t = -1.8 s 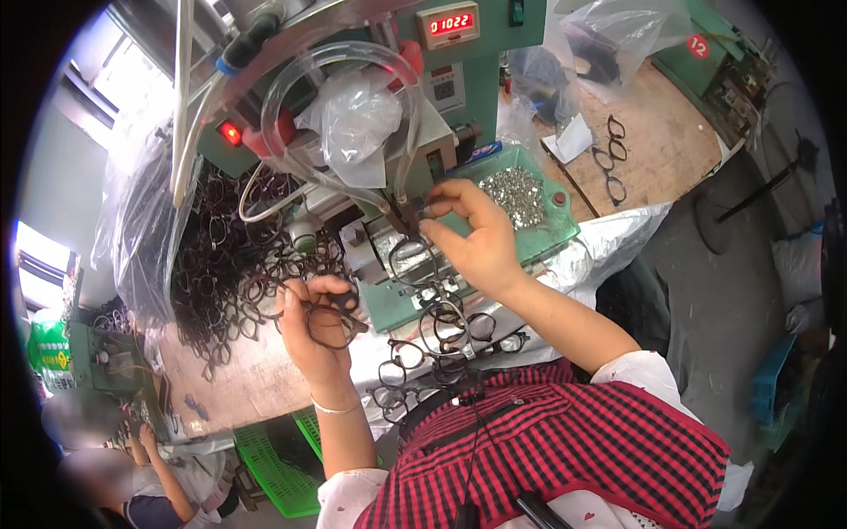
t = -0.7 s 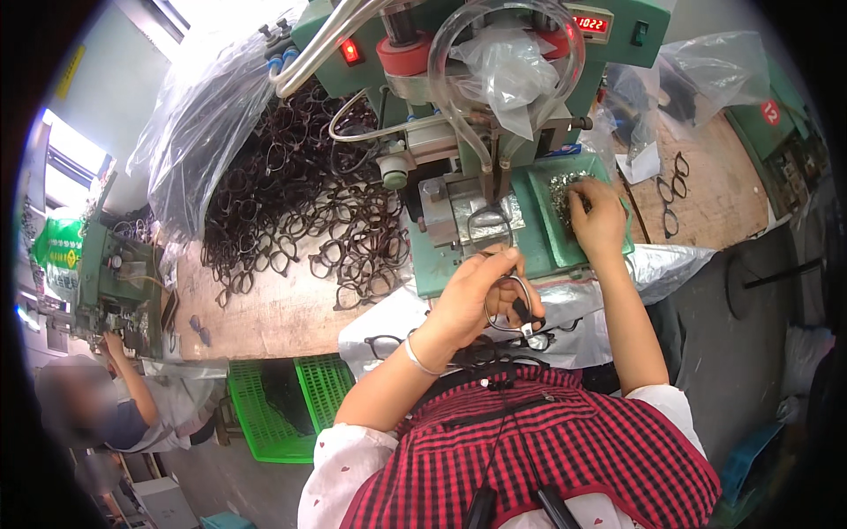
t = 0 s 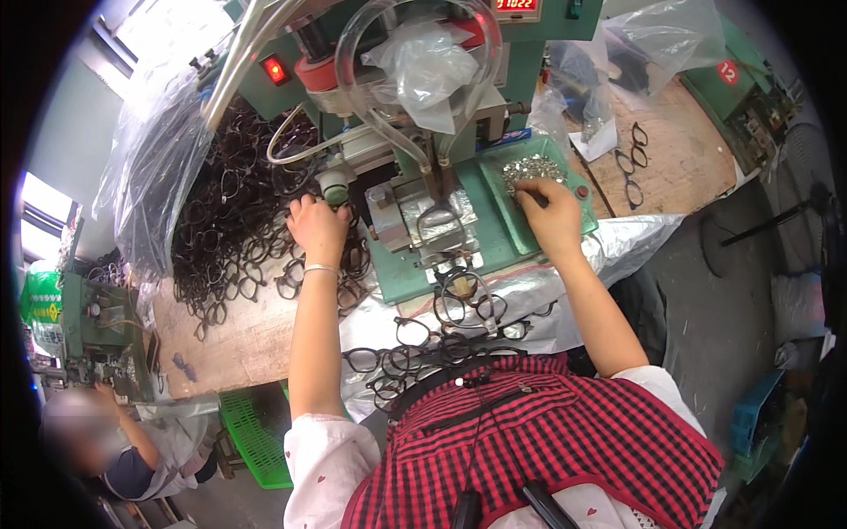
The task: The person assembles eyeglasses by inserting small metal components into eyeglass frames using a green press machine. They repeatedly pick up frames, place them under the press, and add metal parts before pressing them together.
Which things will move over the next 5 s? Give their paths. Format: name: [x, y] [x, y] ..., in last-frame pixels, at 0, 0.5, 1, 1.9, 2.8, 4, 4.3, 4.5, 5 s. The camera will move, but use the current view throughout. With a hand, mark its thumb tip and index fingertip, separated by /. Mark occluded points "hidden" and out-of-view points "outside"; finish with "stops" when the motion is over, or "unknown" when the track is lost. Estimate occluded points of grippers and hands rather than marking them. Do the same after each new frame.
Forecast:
dark eyeglass frame: hidden [270, 237] [376, 311] [450, 272] [450, 272] hidden hidden hidden hidden
tangled bunch of dark eyeglass frames: hidden hidden hidden hidden [294, 240] [457, 278] [467, 265] [460, 265] [457, 263]
left hand: [332, 212]/[322, 211] [251, 215]/[261, 225] [388, 320]/[389, 299] [433, 322]/[436, 284] [303, 243]/[292, 250] [450, 329]/[451, 335] [468, 285]/[466, 271] [462, 285]/[463, 273] [421, 319]/[405, 303]
right hand: [526, 196]/[524, 188] [500, 200]/[497, 188] [456, 198]/[470, 156] [549, 182]/[552, 175] [560, 210]/[560, 202] [503, 209]/[507, 184] [537, 198]/[539, 192] [522, 190]/[526, 180] [534, 175]/[532, 169]

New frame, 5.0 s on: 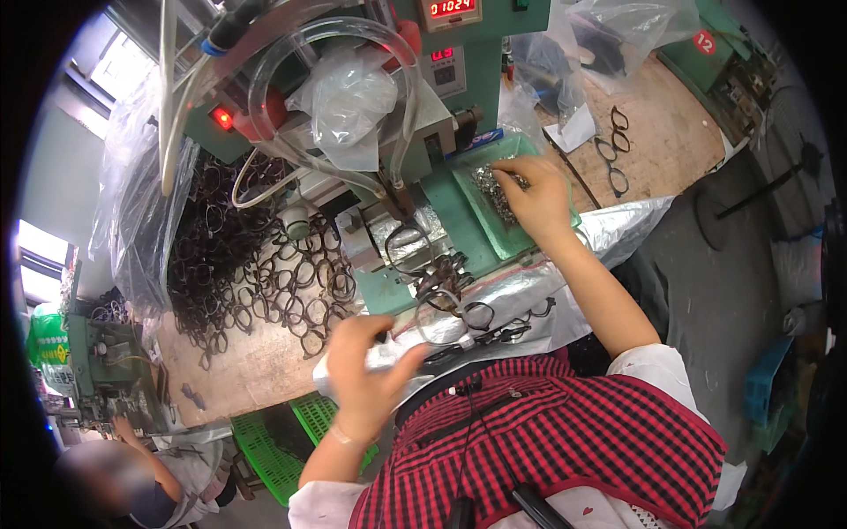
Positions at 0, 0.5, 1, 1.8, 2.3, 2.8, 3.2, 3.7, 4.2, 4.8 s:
tangled bunch of dark eyeglass frames: [430, 278] [435, 282] [432, 279] [417, 266] [420, 280] [420, 280] [426, 280] [426, 272] [328, 353] [237, 322]
left hand: [400, 337]/[384, 323] [445, 301]/[437, 300] [453, 365]/[486, 331] [431, 258]/[451, 299] [361, 334]/[369, 332] [421, 315]/[416, 318] [445, 314]/[462, 335] [447, 315]/[458, 338] [341, 290]/[374, 293] [223, 291]/[265, 271]
right hand: [503, 175]/[500, 169] [549, 215]/[551, 207] [417, 209]/[422, 170] [510, 199]/[514, 189] [533, 189]/[532, 185] [513, 193]/[512, 184] [476, 219]/[473, 205] [414, 215]/[418, 175] [400, 222]/[405, 183] [500, 184]/[504, 182]

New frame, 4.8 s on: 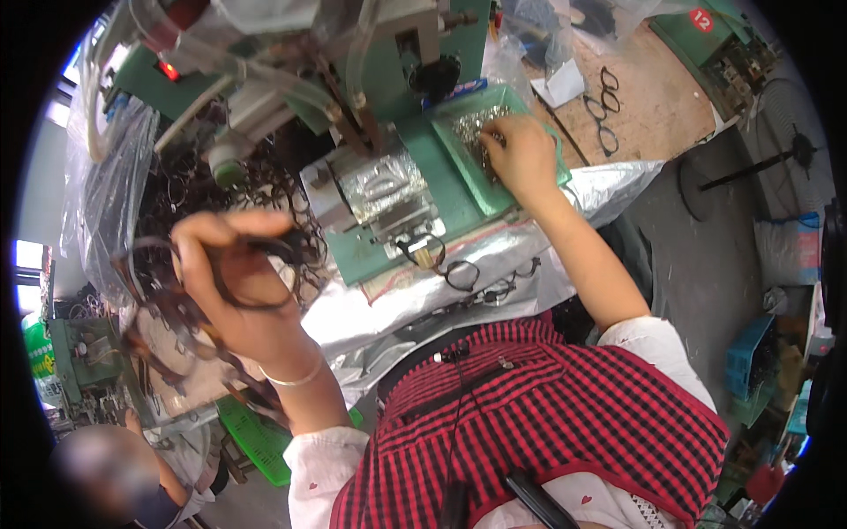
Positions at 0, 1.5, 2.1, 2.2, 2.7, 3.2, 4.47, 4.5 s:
tangled bunch of dark eyeglass frames: [192, 298] [379, 221] [383, 232] [383, 232] [383, 232] [383, 232] hidden hidden
dark eyeglass frame: hidden hidden hidden hidden hidden [284, 286] [301, 279] [297, 282]
left hand: [172, 263]/[218, 234] [407, 215]/[432, 245] [267, 275]/[299, 278] [305, 299]/[323, 304] [352, 347]/[347, 351] [282, 293]/[281, 314] [319, 289]/[316, 285] [314, 295]/[311, 291]
right hand: [488, 137]/[492, 134] [527, 139]/[535, 118] [455, 283]/[455, 275] [451, 276]/[453, 269] [463, 259]/[466, 254] [443, 164]/[439, 147] [503, 159]/[510, 155] [504, 160]/[510, 156]

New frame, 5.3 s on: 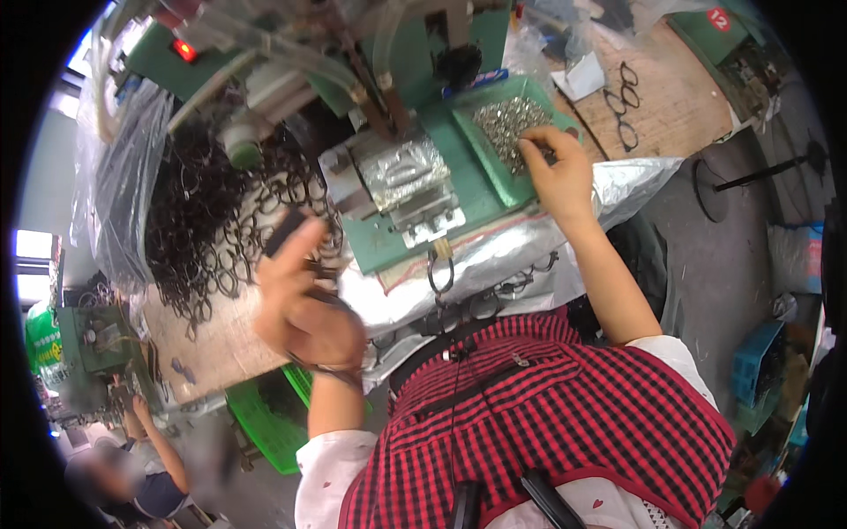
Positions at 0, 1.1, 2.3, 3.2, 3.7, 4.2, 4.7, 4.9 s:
dark eyeglass frame: [307, 311] [424, 231] [424, 231] hidden hidden hidden hidden hidden
dark eyeglass frame: hidden hidden [264, 245] [424, 232] stops
dark eyeglass frame: hidden hidden hidden hidden hidden hidden [278, 256] [236, 254]
left hand: [291, 285]/[317, 272] [195, 310]/[185, 305] [240, 254]/[249, 241] [436, 248]/[443, 231] [177, 358]/[162, 344] [278, 253]/[275, 254] [261, 251]/[264, 244] [239, 262]/[240, 241]
right hand: [526, 145]/[527, 138] [532, 110]/[530, 103] [417, 152]/[425, 111] [520, 153]/[527, 139] [510, 130]/[516, 126] [556, 160]/[558, 152] [415, 148]/[417, 120] [413, 151]/[422, 105]

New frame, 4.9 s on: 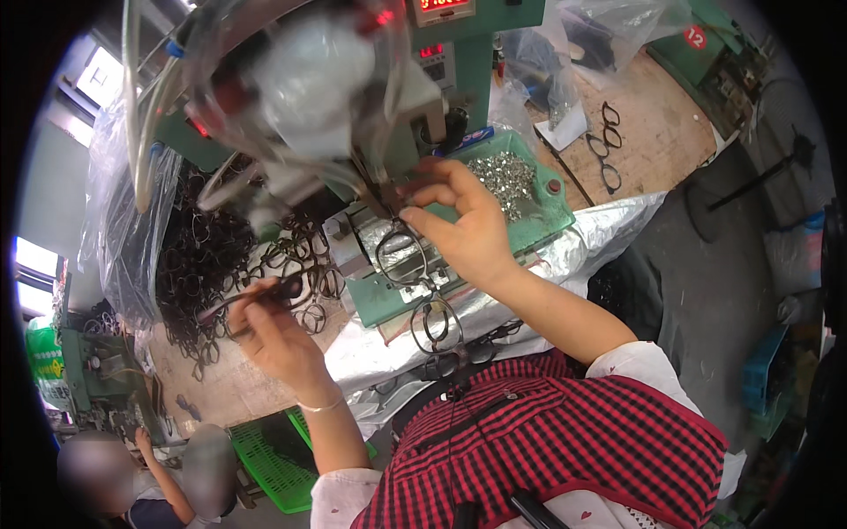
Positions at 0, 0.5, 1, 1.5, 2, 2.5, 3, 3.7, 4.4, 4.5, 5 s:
dark eyeglass frame: [251, 302] [415, 280] [414, 289] [414, 289] [414, 289] [414, 289] hidden hidden hidden hidden hidden
dark eyeglass frame: hidden hidden hidden hidden [264, 297] [298, 299] [231, 283] [413, 288] stops
dark eyeglass frame: hidden hidden hidden hidden hidden hidden hidden hidden [223, 323] [232, 320] [271, 313]
left hand: [254, 309]/[255, 290] [419, 305]/[419, 288] [430, 343]/[419, 320] [274, 331]/[272, 314] [259, 307]/[254, 310] [261, 290]/[283, 286] [259, 282]/[294, 276] [382, 314]/[398, 308] [232, 323]/[230, 316] [240, 321]/[238, 317] [247, 315]/[259, 311]
right hand: [409, 215]/[416, 172] [508, 186]/[511, 154] [500, 189]/[506, 186] [491, 191]/[493, 182] [500, 191]/[496, 183] [411, 214]/[414, 181] [417, 233]/[412, 169] [505, 191]/[510, 186] [502, 183]/[506, 179] [507, 193]/[509, 188] [481, 185]/[479, 174]

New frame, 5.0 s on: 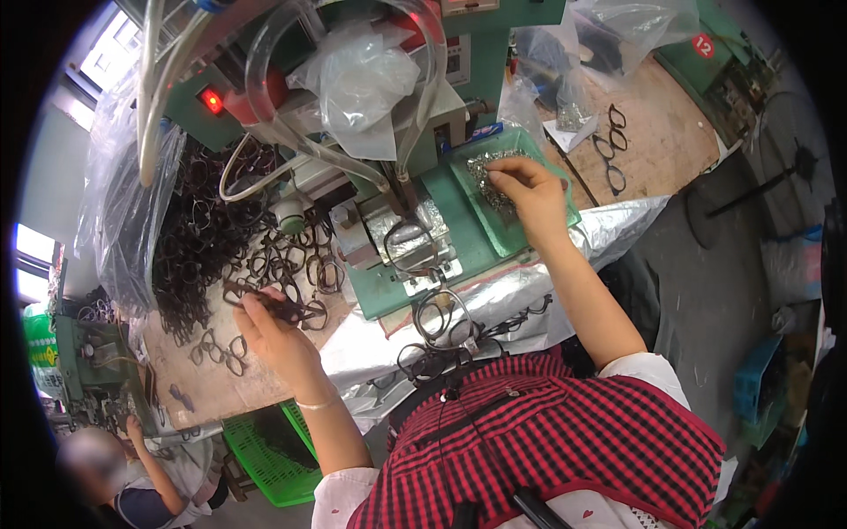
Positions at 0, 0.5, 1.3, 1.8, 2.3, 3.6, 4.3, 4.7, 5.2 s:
dark eyeglass frame: [271, 304] [199, 232] [416, 280] [428, 280] [428, 280] hidden hidden hidden hidden
dark eyeglass frame: hidden hidden hidden hidden [237, 285] [425, 278] stops
dark eyeglass frame: hidden hidden hidden hidden hidden hidden hidden [243, 302] [266, 291]
left hand: [246, 306]/[259, 302] [199, 239]/[198, 213] [429, 298]/[439, 281] [185, 337]/[177, 327] [226, 279]/[230, 281] [435, 295]/[443, 280] [201, 362]/[191, 344] [236, 306]/[230, 291] [253, 296]/[252, 280]
right hand: [489, 180]/[487, 169] [402, 211]/[410, 161] [502, 164]/[504, 149] [512, 169]/[513, 160] [547, 208]/[546, 200] [505, 183]/[504, 173] [515, 167]/[514, 160] [509, 176]/[510, 169] [423, 201]/[427, 169]

